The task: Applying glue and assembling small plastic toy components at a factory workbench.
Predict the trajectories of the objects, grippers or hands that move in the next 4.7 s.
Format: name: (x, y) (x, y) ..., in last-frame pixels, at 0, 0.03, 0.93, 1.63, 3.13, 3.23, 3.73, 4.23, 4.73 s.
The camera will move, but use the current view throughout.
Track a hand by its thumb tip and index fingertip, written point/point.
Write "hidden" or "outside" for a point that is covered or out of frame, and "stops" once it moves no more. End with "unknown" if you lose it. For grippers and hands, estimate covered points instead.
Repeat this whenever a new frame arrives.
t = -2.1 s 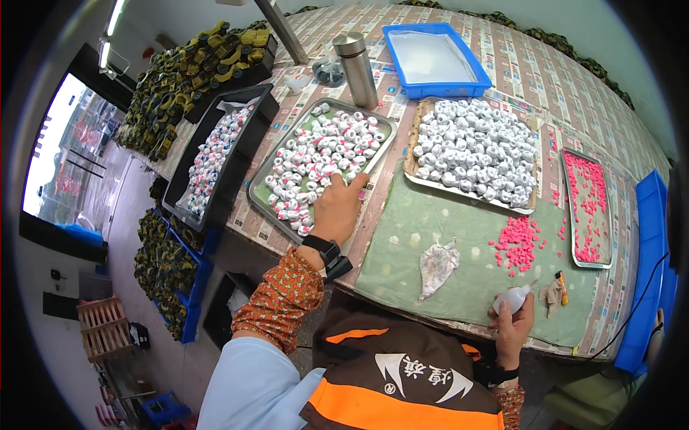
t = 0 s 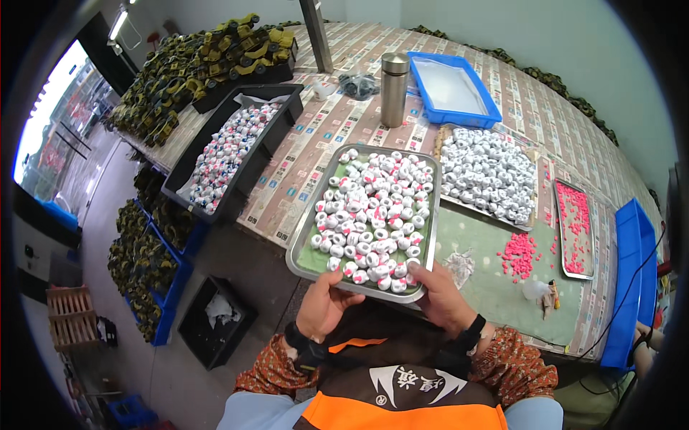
metal tray with green liner: (368, 220) (368, 220) (501, 119) (490, 93) (507, 112) (501, 148) (355, 214) (337, 198) (355, 177)
batch of white and pink toy parts: (371, 220) (371, 220) (506, 121) (477, 93) (448, 87) stops
left hand: (336, 272)/(347, 269) (336, 275)/(349, 271) (458, 130)/(476, 137) (455, 105)/(467, 109) (462, 151)/(472, 147) (446, 180)/(454, 172) (290, 256)/(295, 238) (274, 221)/(267, 201) (349, 207)/(348, 191)
right hand: (413, 263)/(402, 253) (413, 265)/(402, 254) (563, 148)/(550, 146) (533, 87)/(529, 93) (569, 132)/(563, 119) (566, 197)/(572, 176) (405, 292)/(411, 258) (451, 329)/(447, 313) (520, 338)/(516, 332)

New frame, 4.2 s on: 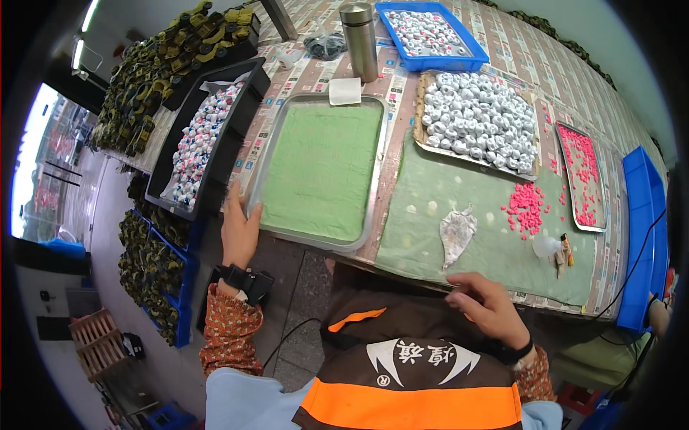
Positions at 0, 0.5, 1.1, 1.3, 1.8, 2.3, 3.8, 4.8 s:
metal tray with green liner: (321, 169) (339, 140) stops
bunch of plain white toy parts: hidden hidden (456, 126) (453, 129) (453, 133) (451, 144) (445, 162) (445, 175)
left hand: (257, 205)/(246, 186) (329, 177)/(326, 161) (497, 138)/(499, 117) (491, 152)/(491, 130) (480, 151)/(484, 140) (460, 171)/(470, 169) (469, 139)/(475, 124) (446, 190)/(457, 169)
right hand: (457, 300)/(451, 282) (534, 303)/(529, 296) (535, 268)/(558, 244) (535, 260)/(554, 237) (535, 252)/(544, 241) stops

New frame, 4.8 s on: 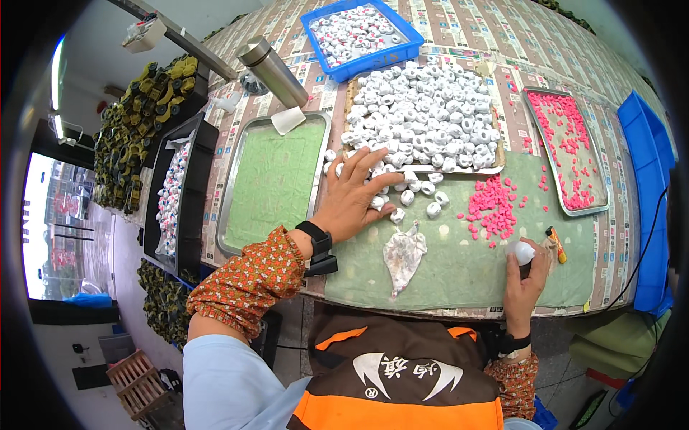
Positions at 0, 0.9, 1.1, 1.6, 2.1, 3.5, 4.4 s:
left hand: (392, 207)/(399, 182) (395, 199)/(414, 171) (394, 195)/(414, 173) (398, 182)/(415, 159) (374, 214)/(392, 177) (402, 110)/(404, 100) (431, 141)/(433, 120)

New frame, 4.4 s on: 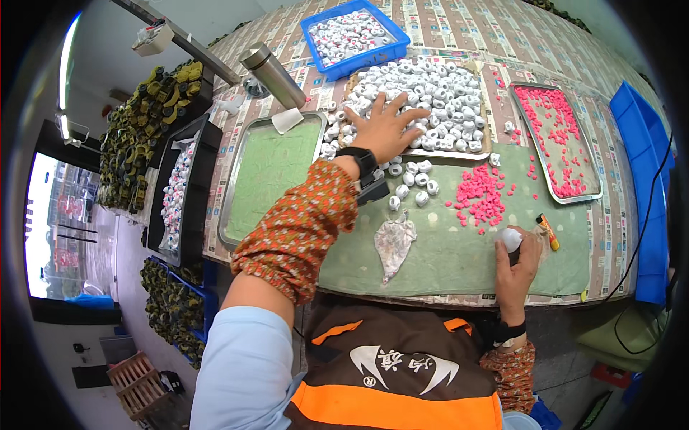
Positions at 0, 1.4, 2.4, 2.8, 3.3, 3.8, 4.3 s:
metal tray with green liner: (270, 175) (270, 175) (270, 175) (270, 175) (267, 184) (260, 186) (261, 185)
small white plastic glue bottle: (510, 240) (546, 235) stops
left hand: (421, 136)/(423, 117) (327, 203)/(338, 186) (273, 252)/(278, 239) (292, 250)/(298, 237) (311, 260)/(313, 233) (303, 254)/(301, 230) (293, 253)/(295, 236)
right hand: (501, 244)/(511, 232) (366, 124)/(367, 92) (437, 111)/(436, 85) (423, 110)/(418, 89) (391, 127)/(387, 103) (436, 116)/(438, 92) (410, 128)/(408, 101)

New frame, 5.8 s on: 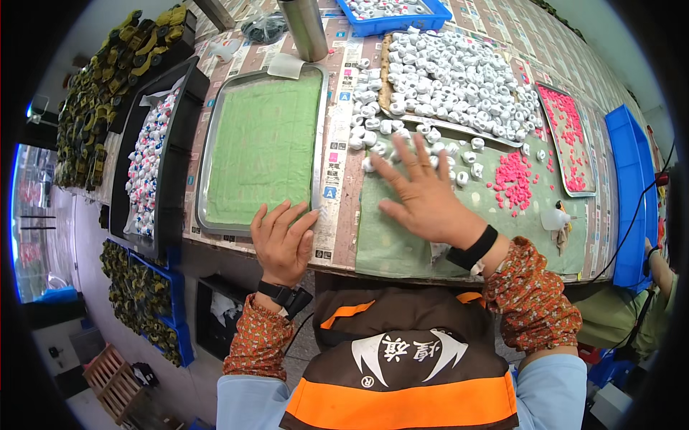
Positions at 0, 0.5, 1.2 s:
right hand: (386, 199)/(380, 154) (437, 187)/(449, 142) (456, 275)/(453, 257)

